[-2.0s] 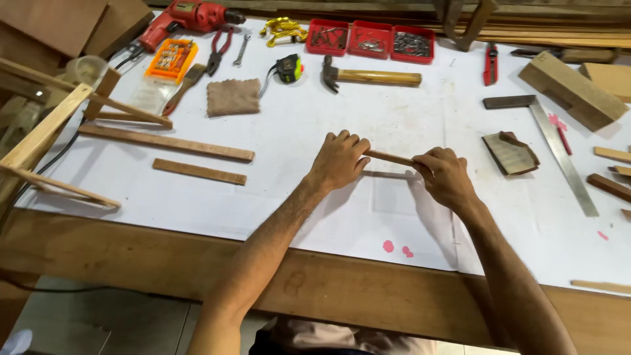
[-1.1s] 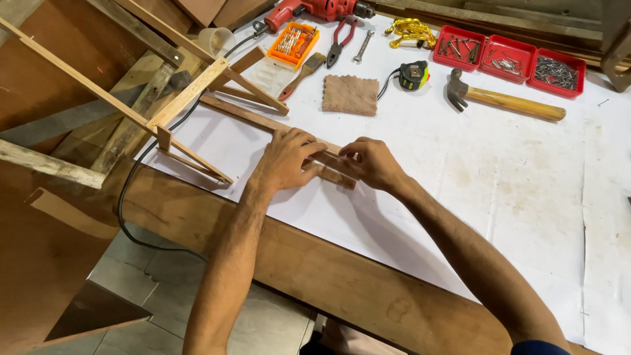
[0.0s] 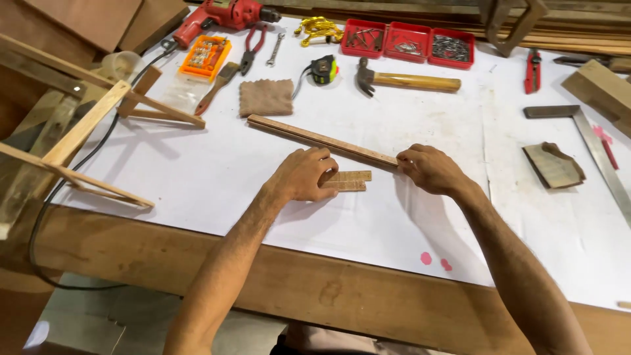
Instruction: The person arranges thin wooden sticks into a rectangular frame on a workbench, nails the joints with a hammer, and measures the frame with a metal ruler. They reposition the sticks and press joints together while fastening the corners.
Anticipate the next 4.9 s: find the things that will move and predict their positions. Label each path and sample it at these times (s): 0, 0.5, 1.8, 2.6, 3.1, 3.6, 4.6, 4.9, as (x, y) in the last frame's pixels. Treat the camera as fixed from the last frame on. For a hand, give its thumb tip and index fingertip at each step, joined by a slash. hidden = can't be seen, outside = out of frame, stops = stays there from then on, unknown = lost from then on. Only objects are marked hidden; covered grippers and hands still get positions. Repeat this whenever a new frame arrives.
long light wooden stick: (327, 141) (393, 137) (432, 145) (442, 148) (417, 145) (418, 147) (409, 161) (419, 156)
long dark wooden stick: (325, 147) (360, 144) (364, 153) (369, 158) (379, 168) (384, 169) (400, 168) (410, 168)
left hand: (334, 194)/(330, 173) (403, 157)/(410, 143) (425, 194)/(424, 180) (430, 200)/(432, 186) (434, 219)/(436, 208) (447, 210)/(449, 196) (413, 182)/(403, 159) (431, 178)/(421, 157)
right hand: (401, 165)/(401, 161) (468, 164)/(463, 160) (468, 176)/(471, 160) (478, 176)/(479, 160) (446, 179)/(451, 168) (479, 193)/(476, 186) (470, 186)/(473, 165) (459, 177)/(463, 158)

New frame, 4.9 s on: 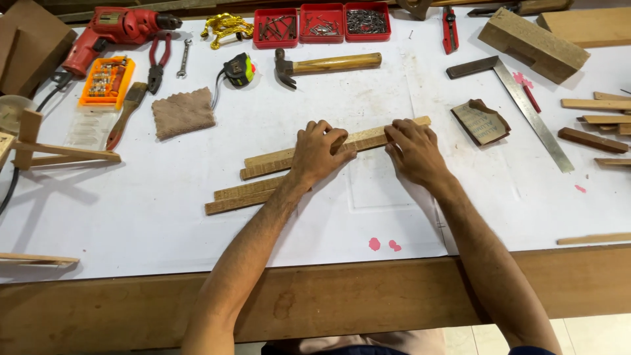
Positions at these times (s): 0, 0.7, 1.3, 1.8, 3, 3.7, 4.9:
short tan wooden stick: (260, 186) (260, 186) (279, 180) (304, 179) (416, 144) (418, 119) (420, 117)
short reddish wooden stick: (253, 199) (253, 199) (273, 196) (303, 189) (419, 136) (417, 113) (380, 139)
long light wooden stick: (340, 139) (336, 138) (335, 139) (335, 139) (335, 139) (303, 130) (301, 131)
long dark wooden stick: (333, 153) (336, 148) (337, 148) (337, 148) (337, 148) (301, 139) (321, 171)
left hand: (358, 158)/(345, 139) (359, 155)/(340, 139) (280, 181)/(278, 166) (291, 202)/(287, 177) (395, 148)/(398, 113) (353, 144)/(349, 132) (338, 130)/(345, 123)
right hand: (387, 149)/(387, 130) (397, 141)/(423, 120) (316, 194)/(309, 172) (329, 196)/(325, 180) (442, 151)/(444, 138) (436, 142)/(446, 132) (413, 161)/(413, 142)

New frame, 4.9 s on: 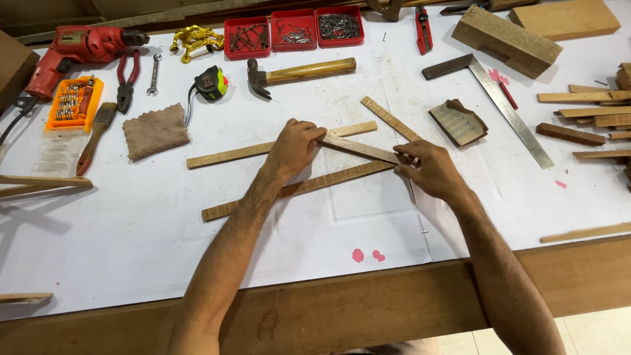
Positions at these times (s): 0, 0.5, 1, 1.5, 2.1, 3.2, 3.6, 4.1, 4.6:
long light wooden stick: (276, 146) (273, 133) stops
long dark wooden stick: (304, 186) (304, 186) (304, 186) (304, 186) (304, 186) (304, 186) (298, 187) (297, 167) (296, 167)
left hand: (316, 141)/(324, 133) (313, 132)/(317, 121) (313, 129)/(317, 120) (315, 129)/(317, 120) (313, 126)/(319, 121) (315, 130)/(321, 122) (309, 127)/(319, 121) (308, 126)/(320, 119) (313, 122)/(318, 121)
right hand: (395, 170)/(394, 150) (390, 171)/(388, 151) (393, 166)/(390, 160) (391, 167)/(391, 161) (392, 166)/(391, 161) (393, 166)/(391, 163) (391, 167)/(391, 162) (386, 174)/(387, 171) (387, 174)/(386, 171)

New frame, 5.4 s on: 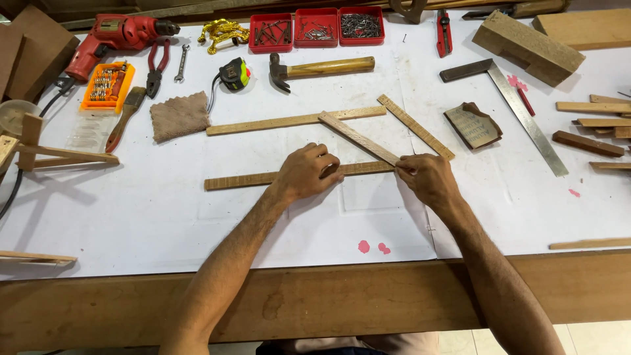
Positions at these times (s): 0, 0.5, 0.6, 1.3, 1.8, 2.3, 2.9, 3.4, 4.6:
short reddish wooden stick: (361, 141) (358, 141) (359, 142) (388, 143) (388, 144) (389, 145) (387, 144) (390, 146) (381, 170)
left hand: (343, 180)/(334, 168) (360, 186)/(353, 169) (361, 183)/(356, 171) (381, 145)/(381, 130) (387, 152)/(384, 139) (383, 140)/(383, 129) (375, 118)/(386, 111) (379, 116)/(390, 110) (511, 78)/(525, 58)
right hand: (398, 169)/(398, 165) (384, 173)/(392, 163) (387, 173)/(392, 154) (400, 171)/(405, 176) (395, 170)/(403, 176) (396, 168)/(405, 174) (389, 165)/(399, 156) (386, 170)/(400, 160) (520, 74)/(541, 45)

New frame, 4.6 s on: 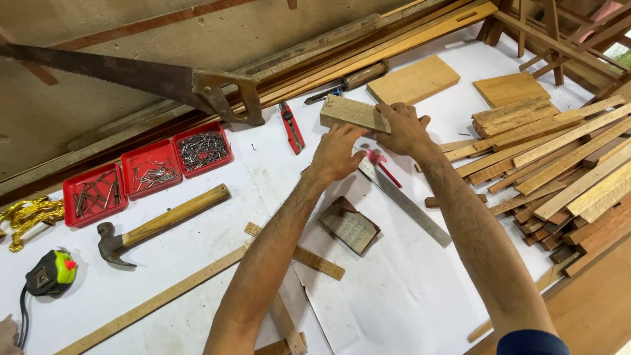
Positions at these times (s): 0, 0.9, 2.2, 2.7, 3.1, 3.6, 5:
short reddish wooden stick: (279, 309) (277, 286) (236, 334) (228, 335) (199, 300) (206, 284) (210, 270)
long light wooden stick: (158, 301) (144, 315) outside outside outside outside outside
thick wooden block: (363, 116) (285, 214) (236, 252) (211, 268) stops
left hand: (363, 156)/(365, 133) (263, 261)/(239, 250) (188, 299)/(204, 280) (196, 300)/(196, 276) (187, 284)/(189, 278) (195, 278)/(203, 258) (187, 256)/(190, 247)
right hand: (372, 141)/(377, 109) (310, 237)/(309, 198) (257, 274)/(250, 240) (203, 314)/(213, 273) (206, 298)/(216, 282) (213, 290)/(218, 267) (204, 274)/(212, 262)

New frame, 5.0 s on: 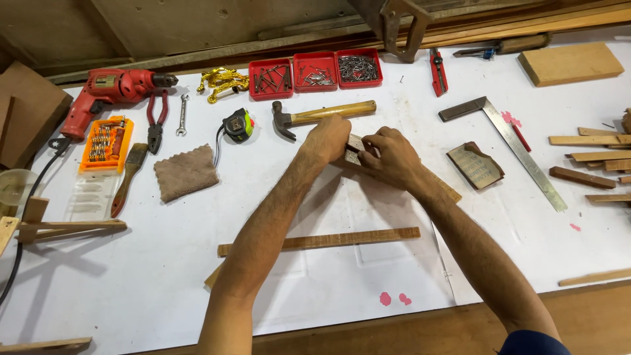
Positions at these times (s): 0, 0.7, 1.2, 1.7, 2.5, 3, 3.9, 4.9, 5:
short reddish wooden stick: (370, 151) (388, 144) (388, 144) (388, 144) (388, 144) (388, 144) (388, 144) (372, 153) (374, 153)
long light wooden stick: (215, 277) (291, 193) (291, 193) (291, 193) (291, 193) (291, 193) (291, 193) (276, 214) (276, 212)
claw hammer with wooden handle: (323, 114) (323, 114) (323, 114) (323, 114) (323, 114) (323, 114) (323, 103) (353, 105) (348, 104)
small metal nail: hidden hidden hidden (359, 69) (421, 131) (426, 112) hidden hidden hidden
left hand: (337, 143)/(341, 137) (353, 78)/(350, 74) (346, 82)/(345, 74) (359, 76)/(357, 70) (427, 122)/(423, 121) (427, 114)/(426, 108) (332, 110)/(329, 106) (338, 126)/(336, 124) (338, 127)/(337, 123)
right hand: (362, 153)/(367, 149) (363, 78)/(362, 70) (359, 77)/(354, 75) (363, 68)/(363, 69) (424, 135)/(419, 138) (444, 118)/(445, 113) (324, 114)/(333, 101) (350, 140)/(359, 127) (342, 141)/(352, 124)

